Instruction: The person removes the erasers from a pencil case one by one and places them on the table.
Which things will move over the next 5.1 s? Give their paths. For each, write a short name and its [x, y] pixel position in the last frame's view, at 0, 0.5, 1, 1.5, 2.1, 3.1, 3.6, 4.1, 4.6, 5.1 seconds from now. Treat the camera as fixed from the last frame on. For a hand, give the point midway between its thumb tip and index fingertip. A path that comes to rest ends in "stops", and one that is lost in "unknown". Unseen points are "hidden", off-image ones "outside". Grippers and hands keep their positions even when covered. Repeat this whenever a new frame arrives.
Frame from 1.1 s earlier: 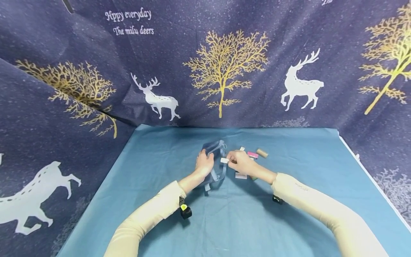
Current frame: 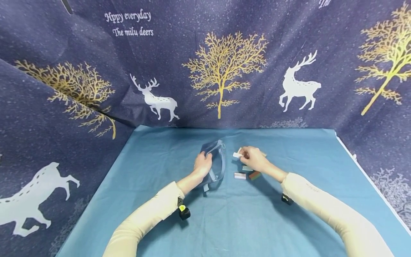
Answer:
white eraser: [238, 155] [239, 156] [242, 156] [246, 156] [252, 159] [260, 167] stops
right hand: [240, 157] [242, 157] [244, 158] [247, 158] [253, 161] [261, 166] [264, 169] unknown

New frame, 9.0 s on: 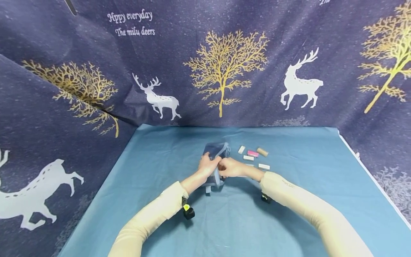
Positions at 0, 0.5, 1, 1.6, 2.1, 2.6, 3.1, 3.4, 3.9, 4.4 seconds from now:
pale green eraser: hidden [225, 166] [230, 163] [240, 158] [247, 155] [254, 155] [255, 156] [256, 156] [259, 155] [264, 157]
right hand: [218, 174] [227, 166] [231, 163] [241, 157] [248, 156] [254, 156] [255, 156] [256, 156] [259, 156] [264, 158]

